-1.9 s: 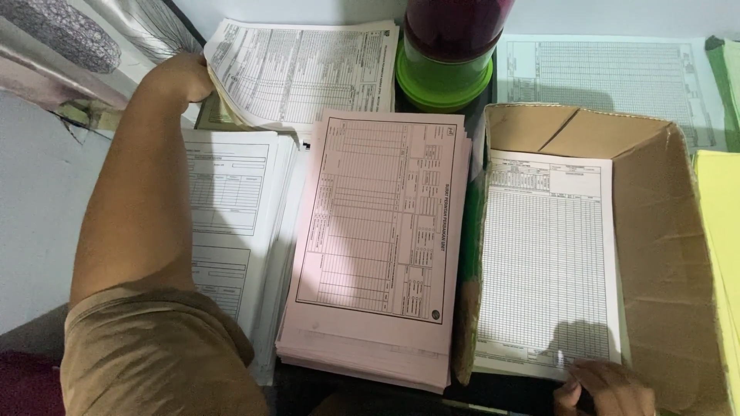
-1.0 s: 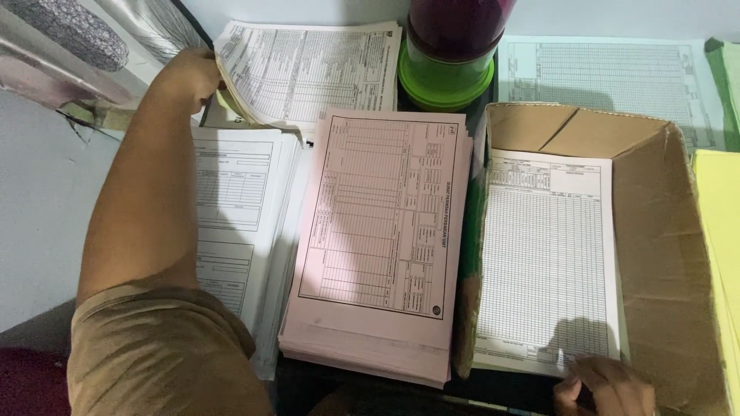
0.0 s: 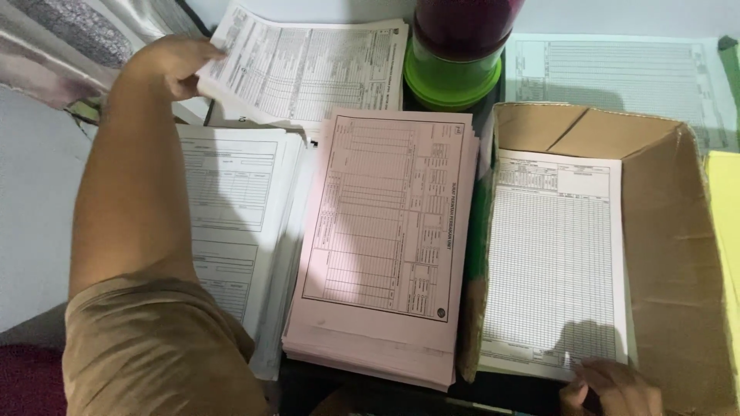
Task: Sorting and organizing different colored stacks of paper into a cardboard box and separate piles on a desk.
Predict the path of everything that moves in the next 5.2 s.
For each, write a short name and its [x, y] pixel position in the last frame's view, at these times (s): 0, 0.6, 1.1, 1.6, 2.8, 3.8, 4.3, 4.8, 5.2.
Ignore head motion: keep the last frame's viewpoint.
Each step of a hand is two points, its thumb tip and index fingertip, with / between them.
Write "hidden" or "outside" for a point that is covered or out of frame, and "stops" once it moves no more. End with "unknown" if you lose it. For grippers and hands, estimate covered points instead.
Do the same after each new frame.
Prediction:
stack of printed checklist forms: [306, 69] [307, 67] hidden hidden [296, 331] [551, 351] outside [275, 320] [301, 298]
left hand: [227, 54]/[226, 66] [242, 45]/[225, 46] unknown
right hand: [579, 381]/[574, 366] [584, 379]/[577, 368] [611, 398]/[599, 393] outside/[643, 376] outside/[455, 399] outside unknown

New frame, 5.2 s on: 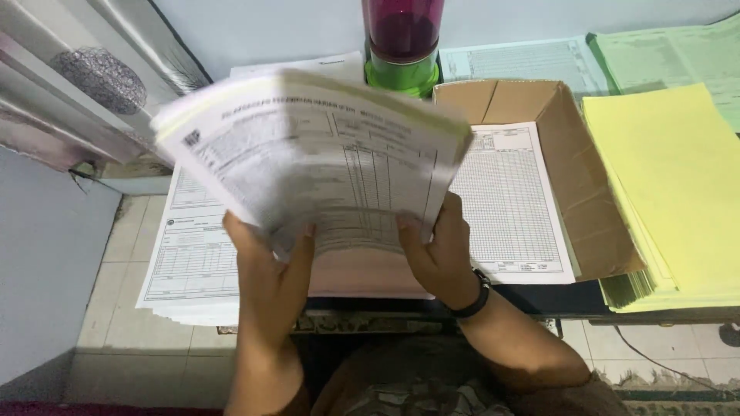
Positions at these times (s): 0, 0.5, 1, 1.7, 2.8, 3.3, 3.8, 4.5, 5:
stack of printed checklist forms: [324, 162] [312, 158] [316, 153] [422, 146] [499, 205] [496, 199] [504, 197] stops
stack of mixed white, pink and yellow forms: [306, 65] [306, 65] [306, 65] [306, 65] [306, 65] [306, 65] [306, 65] [306, 65] outside
left hand: [305, 223]/[261, 194] [301, 218]/[263, 191] [307, 209]/[279, 197] [371, 218]/[367, 184] [451, 270]/[460, 255] [463, 269]/[462, 246] [285, 150]/[288, 145] [255, 113]/[206, 100] [227, 39]/[232, 66]
right hand: [403, 220]/[419, 194] [405, 219]/[411, 201] [407, 215]/[410, 189] [507, 213]/[521, 164] [545, 211]/[556, 189] [521, 275]/[511, 220] [496, 275]/[497, 254] [514, 279]/[512, 270] unknown

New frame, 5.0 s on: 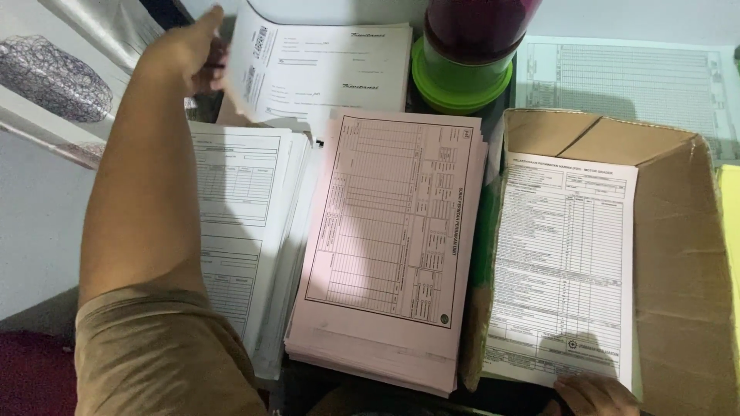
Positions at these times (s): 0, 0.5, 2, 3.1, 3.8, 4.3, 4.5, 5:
left hand: [218, 7]/[224, 47] [239, 31]/[254, 32] [246, 51]/[240, 60] [224, 86]/[203, 69] outside/[238, 32] [267, 34]/[249, 36] [264, 37]/[254, 31] [238, 50]/[250, 28]

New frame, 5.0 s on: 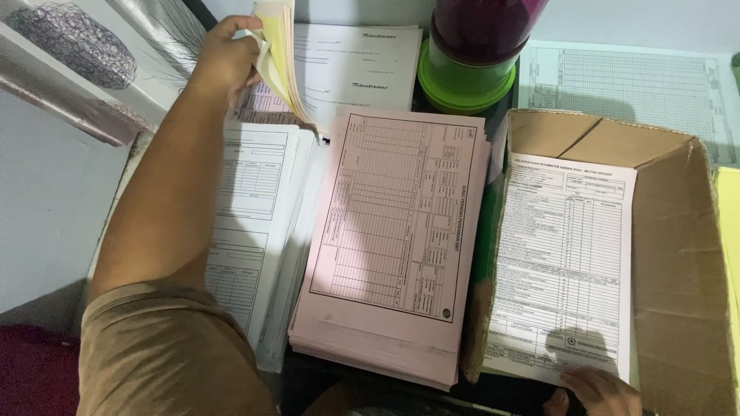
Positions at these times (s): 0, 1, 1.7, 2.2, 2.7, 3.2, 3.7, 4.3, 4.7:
stack of mixed white, pink and yellow forms: [338, 73] [335, 72] [304, 32] [260, 93] [193, 187] outside outside outside hidden
left hand: [253, 48]/[264, 27] [256, 19]/[271, 51] [241, 26]/outside unknown
right hand: [560, 393]/[561, 377] [567, 393]/[567, 379] [580, 405]/[576, 394] outside outside outside outside/[467, 389] [449, 393]/[463, 344] outside/[630, 415]

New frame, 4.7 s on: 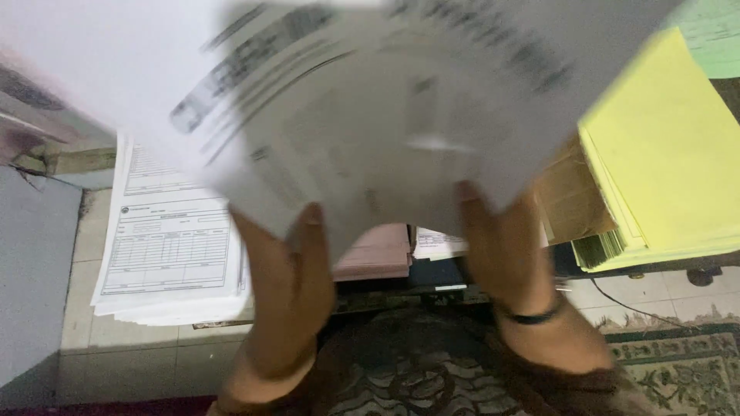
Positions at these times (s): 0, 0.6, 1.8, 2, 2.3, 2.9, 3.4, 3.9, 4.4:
stack of mixed white, pink and yellow forms: [358, 110] [502, 164] [474, 166] stops
white CV. Arafah Mina receipt sheet: hidden hidden [480, 155] [482, 150] [482, 150] [482, 150] [482, 150] [485, 151] [386, 182]
left hand: [313, 209]/[246, 157] [467, 190]/[447, 174] [445, 210]/[445, 178] [453, 264]/[454, 252] [429, 241]/[438, 215] [422, 241]/[431, 213] [429, 240]/[429, 211] [401, 250]/[406, 234] [434, 302]/[416, 270]
right hand: [467, 179]/[470, 148] [524, 179]/[520, 157] [475, 275]/[460, 224] [478, 276]/[460, 219] [463, 266]/[449, 217] [458, 249]/[456, 201] [464, 251]/[461, 213] [519, 238]/[524, 224] [414, 268]/[409, 268]

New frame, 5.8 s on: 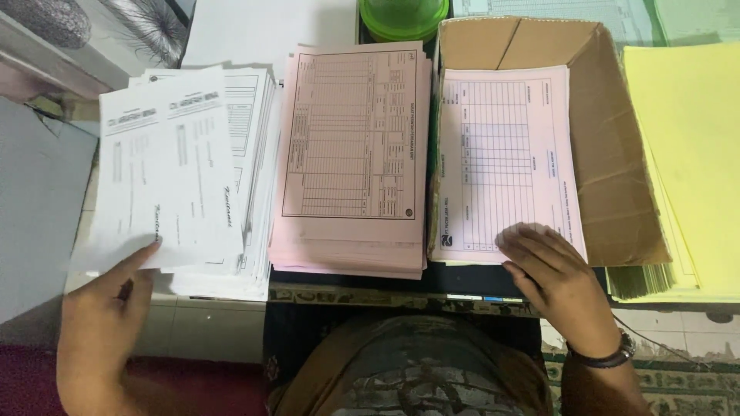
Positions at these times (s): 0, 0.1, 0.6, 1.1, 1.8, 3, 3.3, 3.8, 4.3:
white CV. Arafah Mina receipt sheet: [165, 168] [164, 166] [206, 183] [206, 174] [192, 167] [203, 164] stops
pink sheet with blue table: [506, 164] [506, 164] [506, 164] [506, 164] [506, 164] [520, 146] [529, 142] [451, 172] [329, 154]
left hand: [140, 277]/[153, 246] [137, 281]/[154, 246] [161, 283]/[147, 242] [127, 213]/[84, 194] [154, 114]/[107, 116] [232, 220]/[226, 207] [426, 270]/[425, 272] [410, 242]/[426, 243] [299, 247]/[309, 251]
right hand: [504, 271]/[499, 244] [504, 270]/[497, 244] [509, 270]/[497, 246] [508, 271]/[498, 246] [509, 264]/[499, 247] [568, 251]/[572, 240] [552, 248]/[548, 247] [503, 269]/[544, 239] [513, 270]/[501, 251]

